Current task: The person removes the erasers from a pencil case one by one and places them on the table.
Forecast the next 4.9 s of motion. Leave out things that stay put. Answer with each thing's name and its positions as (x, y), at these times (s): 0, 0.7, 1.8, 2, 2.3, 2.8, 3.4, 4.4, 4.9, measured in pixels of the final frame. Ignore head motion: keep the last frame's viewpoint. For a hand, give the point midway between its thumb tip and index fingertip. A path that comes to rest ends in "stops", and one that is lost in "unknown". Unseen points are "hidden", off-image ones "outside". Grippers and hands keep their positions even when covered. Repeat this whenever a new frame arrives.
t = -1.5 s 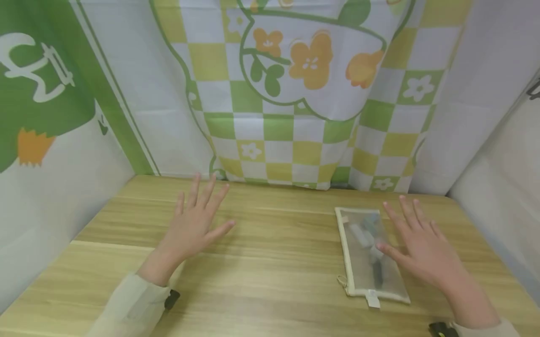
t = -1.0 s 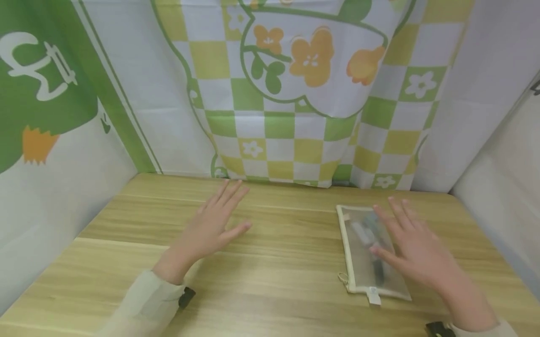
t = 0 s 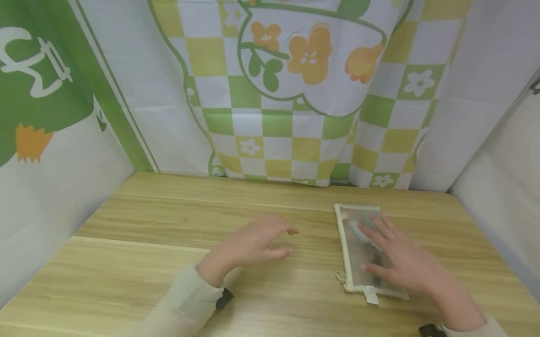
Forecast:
left hand: (287, 239) (303, 252) (327, 272) (329, 277) (327, 282) (321, 279) (322, 279) (327, 271) (328, 269)
right hand: (349, 241) (350, 252) (352, 259) (353, 259) (353, 260) (353, 261) (345, 259) stops

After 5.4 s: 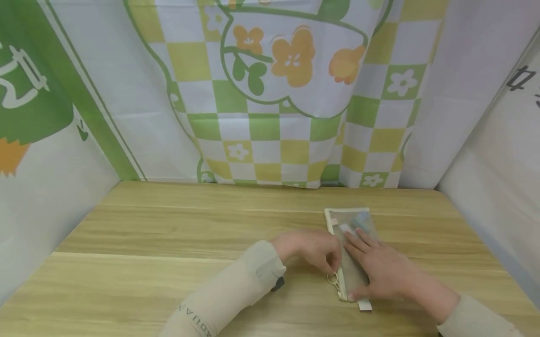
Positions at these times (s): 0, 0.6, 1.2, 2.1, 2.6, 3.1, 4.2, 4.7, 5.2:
left hand: (319, 269) (319, 264) (319, 259) (319, 252) (318, 247) (315, 240) (318, 233) (317, 229) (316, 225)

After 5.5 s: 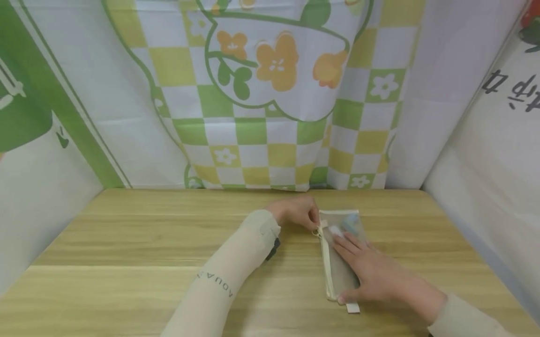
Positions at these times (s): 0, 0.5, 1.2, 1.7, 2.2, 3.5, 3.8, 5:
translucent mesh pencil case: (345, 255) (344, 255) (344, 257) (344, 256) (342, 251) (344, 251) (344, 252) (356, 243)
left hand: (305, 227) (305, 221) (301, 211) (301, 207) (297, 205) (298, 233) (299, 234) (317, 236)

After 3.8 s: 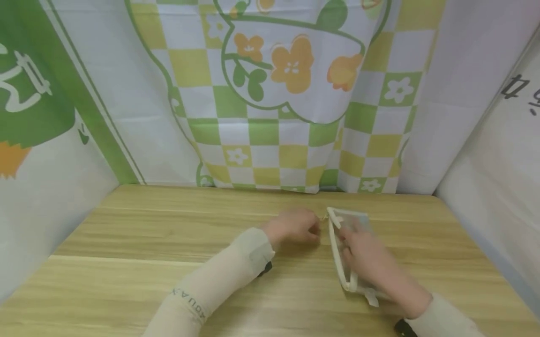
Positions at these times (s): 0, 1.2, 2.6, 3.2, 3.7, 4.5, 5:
translucent mesh pencil case: (354, 255) (366, 247) (368, 252) (371, 255) stops
left hand: (309, 236) (326, 238) (323, 255) (348, 255) (360, 261) (374, 265) (373, 267)
right hand: (335, 242) (369, 225) (369, 237) (369, 239) (369, 243) (365, 245) (364, 245)

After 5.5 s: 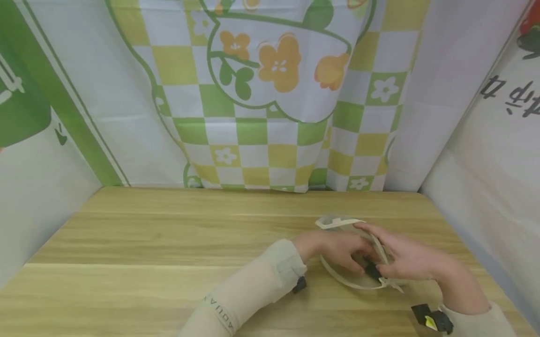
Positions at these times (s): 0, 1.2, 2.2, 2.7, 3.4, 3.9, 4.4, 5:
small white eraser: hidden (371, 269) (369, 271) (368, 271) (363, 272) (353, 268) (341, 253) (320, 242)
left hand: (361, 265) (360, 266) (361, 269) (360, 268) (355, 270) (346, 267) (335, 254) (315, 244)

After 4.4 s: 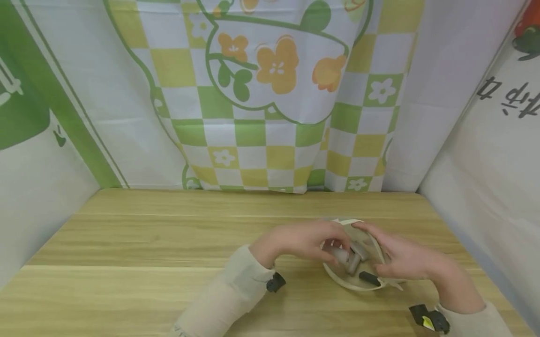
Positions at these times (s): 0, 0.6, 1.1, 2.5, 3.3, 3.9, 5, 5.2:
small white eraser: (339, 254) (318, 243) (300, 232) (257, 221) (242, 230) (240, 232) (246, 241) (246, 242)
left hand: (333, 255) (313, 244) (296, 235) (254, 223) (240, 231) (237, 233) (243, 241) (243, 242)

